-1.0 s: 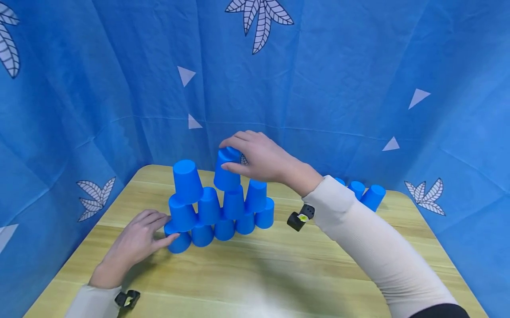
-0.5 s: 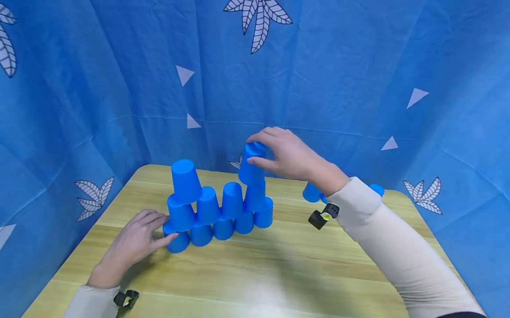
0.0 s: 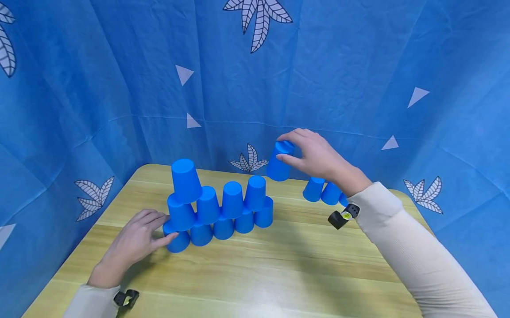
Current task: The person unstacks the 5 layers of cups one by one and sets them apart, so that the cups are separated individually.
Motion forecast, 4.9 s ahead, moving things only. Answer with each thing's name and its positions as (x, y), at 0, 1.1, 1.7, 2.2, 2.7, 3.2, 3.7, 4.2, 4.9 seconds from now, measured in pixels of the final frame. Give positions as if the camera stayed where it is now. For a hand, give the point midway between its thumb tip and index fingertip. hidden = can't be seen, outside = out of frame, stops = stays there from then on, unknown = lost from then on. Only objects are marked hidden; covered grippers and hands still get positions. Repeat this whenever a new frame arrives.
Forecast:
blue plastic cup: (280, 162) (293, 179) (295, 182) (296, 182) (294, 186) stops
right hand: (279, 150) (291, 172) (293, 177) (296, 175) (294, 171) (270, 165) (229, 168) (195, 167) (181, 169)

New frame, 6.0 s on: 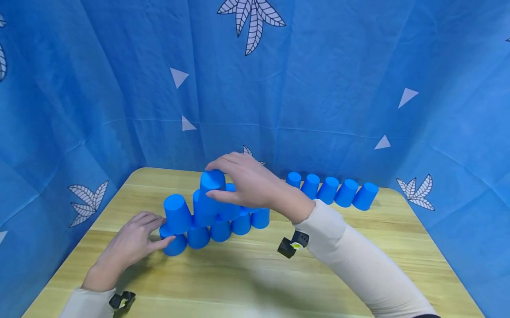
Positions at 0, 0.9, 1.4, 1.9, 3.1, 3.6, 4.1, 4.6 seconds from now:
blue plastic cup: (212, 192) (261, 217) (291, 217) (313, 211) (354, 207) (371, 208) (378, 212) (378, 213)
right hand: (210, 182) (259, 206) (290, 206) (312, 201) (357, 197) (373, 197) (382, 200) (381, 204)

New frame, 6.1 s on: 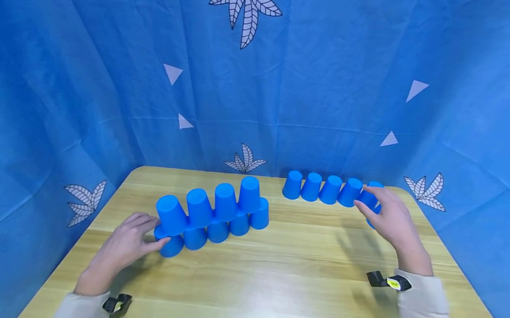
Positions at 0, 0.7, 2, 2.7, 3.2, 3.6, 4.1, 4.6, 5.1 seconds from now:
blue plastic cup: (249, 194) (249, 194) (249, 195) (257, 194) (283, 198) (304, 207) (330, 211) (352, 210) (358, 211)
right hand: (359, 194) (304, 189) (247, 184) (258, 183) (284, 188) (305, 195) (330, 200) (353, 198) (359, 199)

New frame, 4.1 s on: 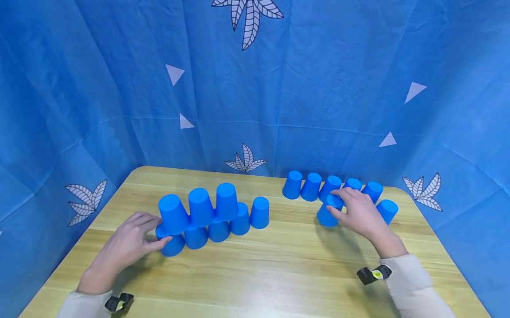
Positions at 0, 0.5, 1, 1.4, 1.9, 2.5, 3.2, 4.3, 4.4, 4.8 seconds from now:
blue plastic cup: (330, 210) (352, 210) (358, 210) (359, 213) (361, 213) stops
right hand: (330, 200) (352, 198) (358, 198) (361, 201) (361, 200) (343, 193) (292, 186) (229, 191) (226, 191) (220, 192)

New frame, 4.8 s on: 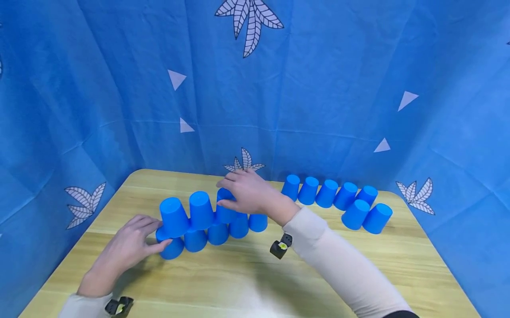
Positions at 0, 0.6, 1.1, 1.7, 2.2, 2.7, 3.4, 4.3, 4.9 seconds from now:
blue plastic cup: (226, 205) (230, 202) (255, 191) (289, 188) (307, 192) (322, 201) (330, 209) (337, 211) (336, 214)
right hand: (221, 195) (226, 192) (253, 180) (287, 178) (303, 180) (319, 190) (328, 198) (332, 198) (304, 192)

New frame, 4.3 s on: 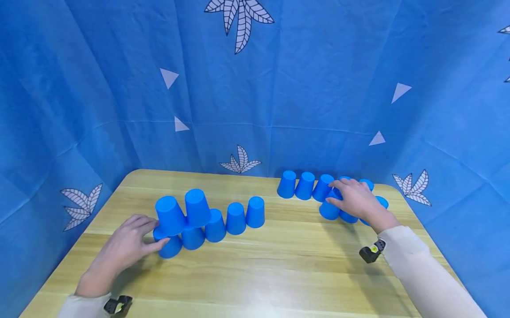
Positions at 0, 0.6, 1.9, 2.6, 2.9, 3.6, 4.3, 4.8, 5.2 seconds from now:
blue plastic cup: (198, 208) (198, 208) (198, 208) (197, 209) (198, 207) (226, 202) (259, 197) (279, 198) (290, 203)
right hand: (328, 192) (300, 187) (204, 197) (191, 199) (194, 197) (221, 191) (256, 185) (277, 187) (288, 191)

